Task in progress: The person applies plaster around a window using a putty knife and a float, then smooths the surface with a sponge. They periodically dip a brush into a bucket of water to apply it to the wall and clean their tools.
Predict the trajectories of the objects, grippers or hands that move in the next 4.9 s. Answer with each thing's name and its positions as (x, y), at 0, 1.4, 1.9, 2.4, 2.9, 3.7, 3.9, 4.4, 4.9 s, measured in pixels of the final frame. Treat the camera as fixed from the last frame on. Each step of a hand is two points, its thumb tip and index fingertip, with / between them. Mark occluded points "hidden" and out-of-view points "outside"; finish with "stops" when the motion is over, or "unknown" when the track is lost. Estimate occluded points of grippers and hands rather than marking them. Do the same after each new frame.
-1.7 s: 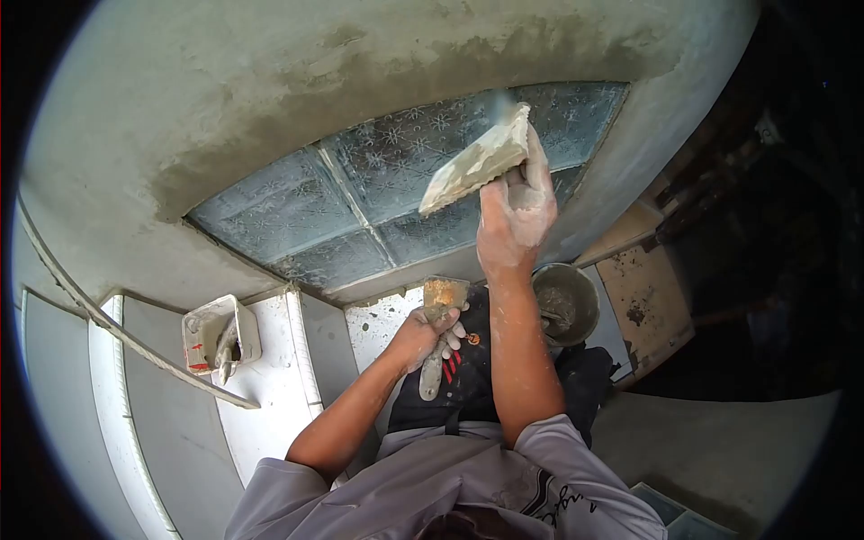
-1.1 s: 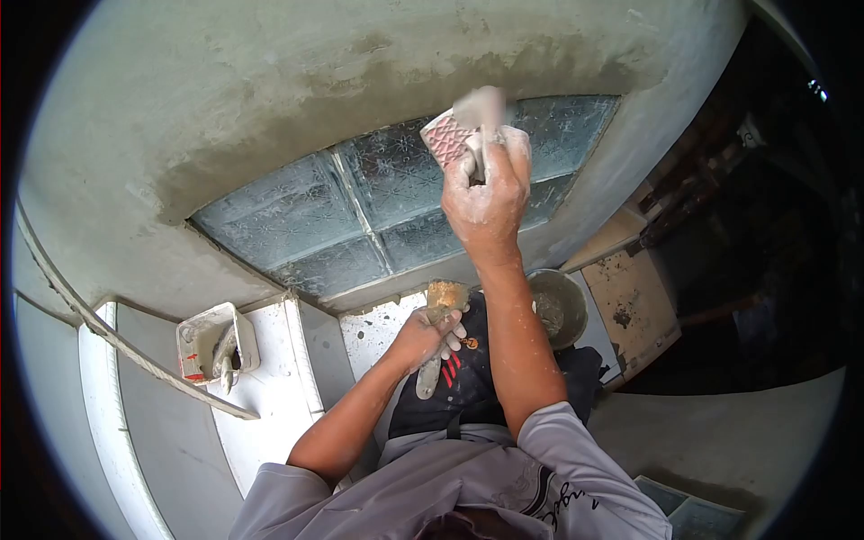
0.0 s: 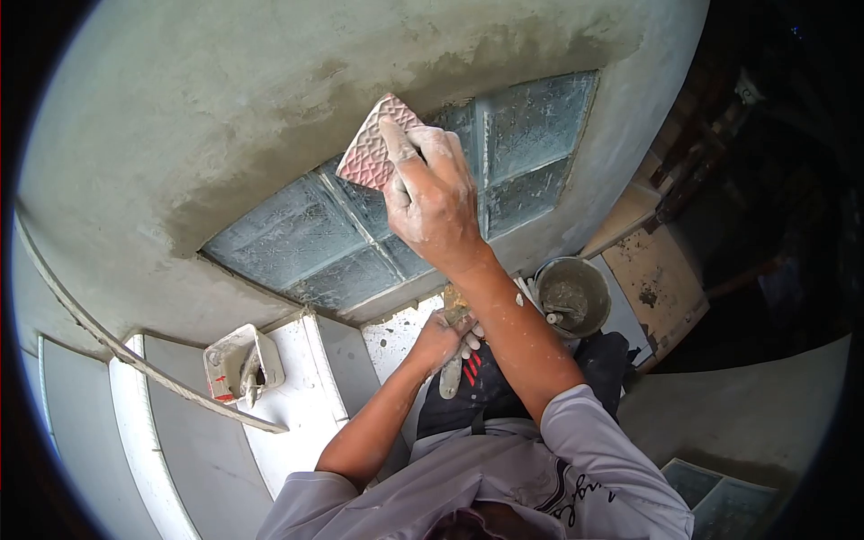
pink-backed plastering float: (379, 143) hidden (495, 136) (475, 133) (457, 139) (441, 164) (450, 150) (484, 170) (459, 144)
left hand: (478, 314)/(481, 323) (469, 309)/(475, 314) (460, 305)/(466, 308) (459, 304)/(464, 323) (462, 309)/(468, 321) (462, 313)/(465, 327) (464, 309)/(467, 326) (462, 308)/(465, 318) (463, 305)/(466, 316)
right hand: (414, 166)/(402, 110) (519, 25)/(525, 10) (509, 150)/(517, 119) (487, 146)/(499, 115) (466, 154)/(482, 122) (450, 176)/(449, 155) (460, 163)/(463, 139) (496, 172)/(500, 131) (479, 169)/(476, 113)

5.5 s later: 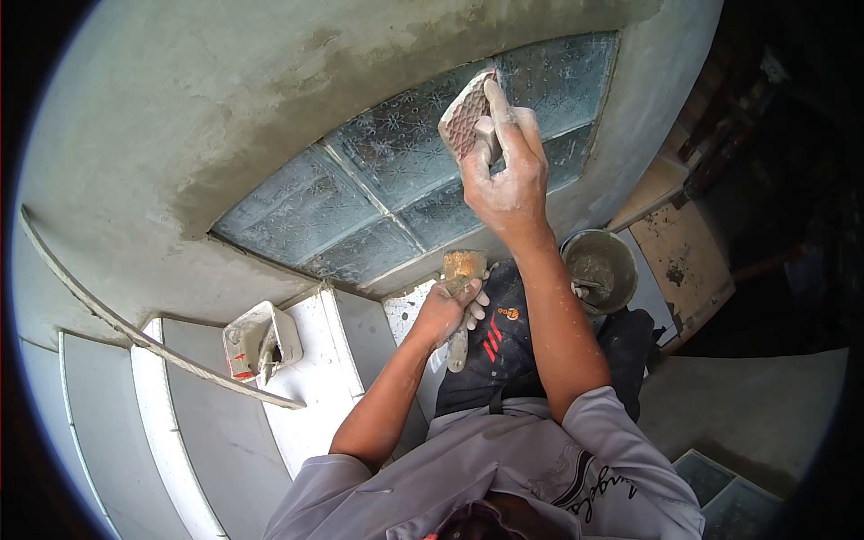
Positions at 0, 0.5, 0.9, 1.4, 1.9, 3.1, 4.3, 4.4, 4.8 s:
pink-backed plastering float: (468, 117) (350, 115) (344, 106) (408, 91) (480, 95) (422, 118) (275, 156) (299, 54) (205, 95)
right hand: (481, 147)/(492, 85) (375, 139)/(365, 62) (371, 132)/(363, 54) (431, 112)/(455, 28) (494, 111)/(507, 80) (434, 133)/(449, 96) (309, 152)/(268, 142) (317, 65)/(278, 35) (232, 128)/(182, 113)

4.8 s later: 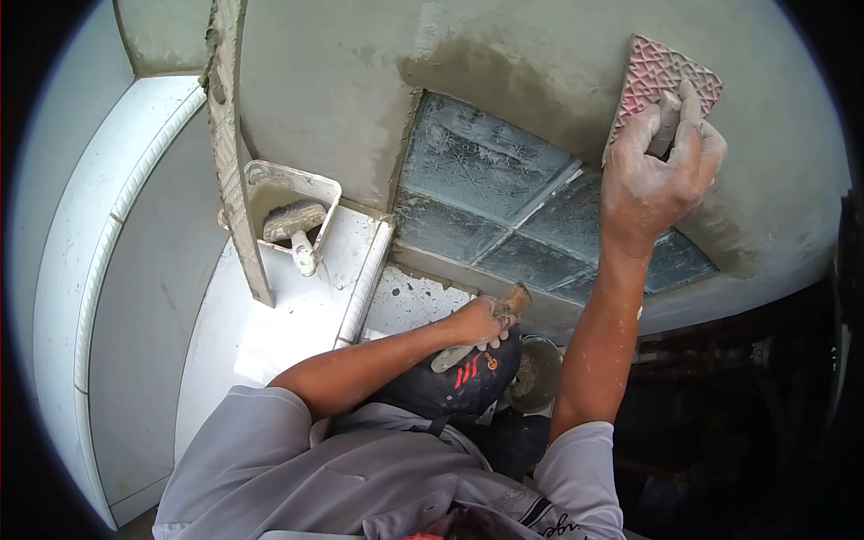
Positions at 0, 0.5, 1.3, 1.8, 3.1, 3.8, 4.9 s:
pink-backed plastering float: (659, 97) (482, 77) (705, 205) (754, 256) (715, 250) (701, 277) (690, 268)
rusty putty knife: (495, 320) (495, 313) (495, 318) (484, 318) (502, 343) (490, 344) (482, 350)
left hand: (513, 318)/(506, 327) (514, 309)/(505, 317) (517, 317)/(506, 329) (503, 318)/(495, 325) (519, 345)/(512, 348) (507, 343)/(501, 349) (501, 349)/(495, 354)
right hand: (613, 112)/(640, 72) (479, 114)/(451, 65) (700, 208)/(724, 191) (751, 254)/(771, 246) (710, 264)/(735, 258) (701, 287)/(712, 275) (690, 279)/(703, 269)

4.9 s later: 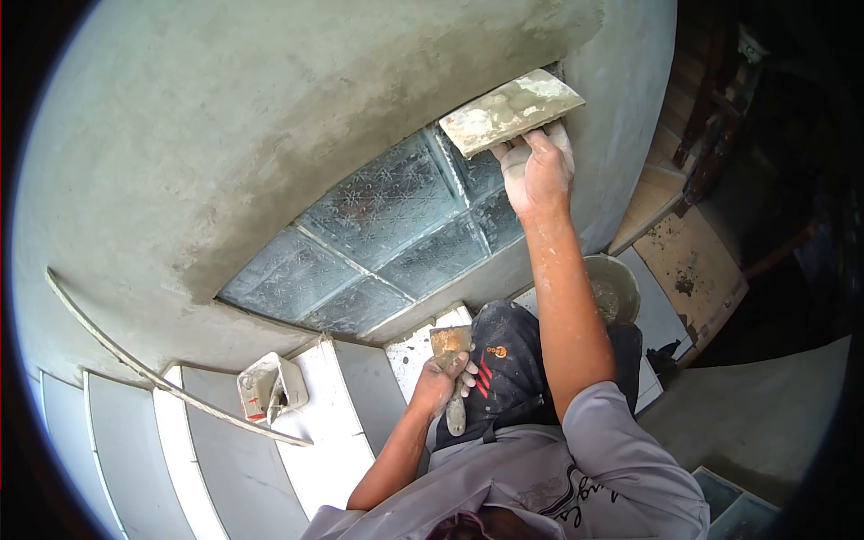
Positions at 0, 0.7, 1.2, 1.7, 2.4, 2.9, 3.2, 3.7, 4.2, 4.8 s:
pink-backed plastering float: (510, 112) (404, 169) (328, 223) (382, 277) (456, 168) (469, 224) (554, 319) (552, 296) (524, 318) (248, 389)
rusty putty knife: (452, 366) (433, 385) (425, 388) (415, 377) (442, 370) (434, 335) (494, 295) (538, 361) (504, 385) (426, 407)
left hand: (466, 353)/(473, 356) (443, 374)/(453, 382) (441, 378)/(449, 387) (420, 365)/(431, 374) (452, 355)/(461, 369) (442, 315)/(452, 325) (501, 273)/(508, 284) (556, 297)/(555, 297) (539, 321)/(523, 298) (424, 351)/(426, 336)
right hand: (522, 122)/(529, 91) (408, 193)/(431, 142) (332, 242)/(352, 194) (391, 282)/(387, 238) (447, 186)/(430, 152) (477, 240)/(456, 210) (562, 311)/(555, 290) (565, 313)/(568, 286) (537, 332)/(538, 297) (249, 382)/(248, 372)

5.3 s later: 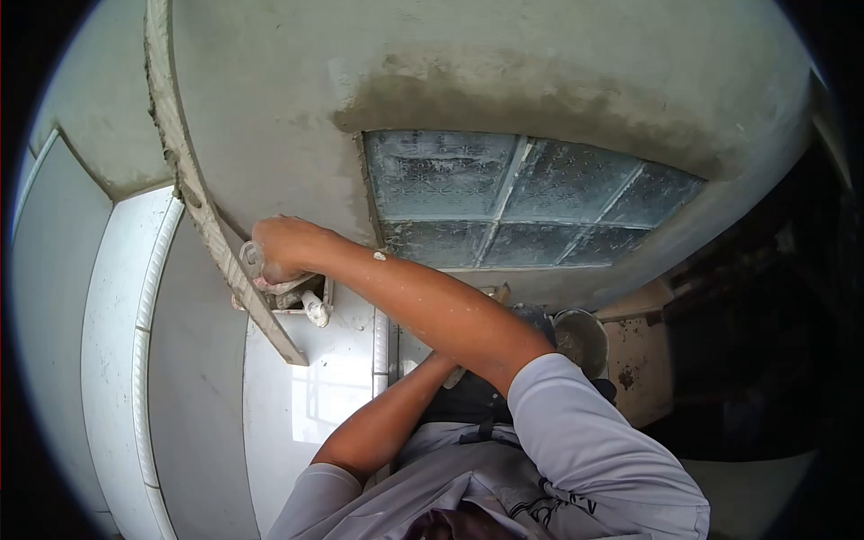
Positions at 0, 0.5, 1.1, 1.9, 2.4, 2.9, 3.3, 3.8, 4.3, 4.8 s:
pink-backed plastering float: (281, 281) (633, 224) (717, 178) (717, 182) (716, 181) (711, 166) (652, 138) (624, 128) (683, 142) (693, 157)
rusty putty knife: (497, 297) (494, 330) (496, 330) (503, 330) (501, 328) (500, 335) (508, 338) (499, 333) (491, 328) (492, 328)
left hand: (515, 321)/(504, 319) (520, 328)/(509, 323) (520, 327)/(505, 323) (528, 329)/(514, 325) (524, 329)/(509, 330) (526, 339)/(512, 341) (531, 338)/(520, 343) (525, 333)/(511, 335) (516, 325)/(503, 328) (518, 328)/(505, 327)
right hand: (271, 280)/(277, 261) (647, 237)/(653, 181) (716, 187)/(727, 164) (715, 200)/(723, 174) (702, 189)/(716, 161) (710, 173)/(726, 149) (650, 167)/(667, 128) (616, 155)/(636, 110) (682, 146)/(702, 129) (702, 160)/(713, 151)

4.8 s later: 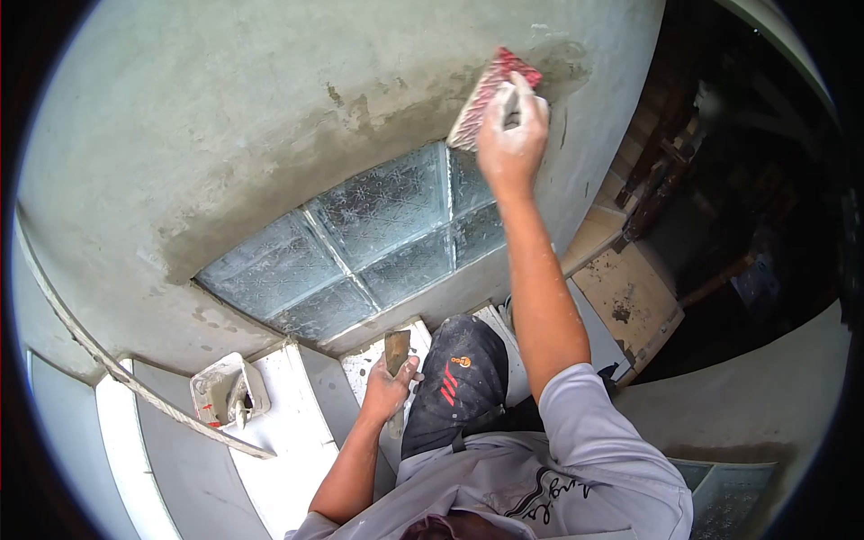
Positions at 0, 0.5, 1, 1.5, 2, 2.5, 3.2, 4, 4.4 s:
pink-backed plastering float: (491, 99) (521, 230) (543, 182) (491, 108) (317, 160) (484, 125) (529, 133) (468, 154) (419, 174)
rusty putty knife: (396, 367) (395, 370) (402, 371) (402, 371) (390, 387) (386, 384) (382, 373) stops
left hand: (417, 358)/(411, 359) (416, 361)/(413, 367) (420, 358)/(417, 363) (421, 357)/(419, 364) (409, 376)/(410, 382) (406, 374)/(403, 375) (400, 361)/(397, 367) stops
right hand: (502, 95)/(515, 75) (537, 233)/(529, 204) (541, 199)/(549, 179) (492, 114)/(502, 100) (316, 171)/(325, 147) (491, 128)/(497, 117) (544, 140)/(548, 117) (477, 159)/(487, 133) (424, 180)/(442, 150)

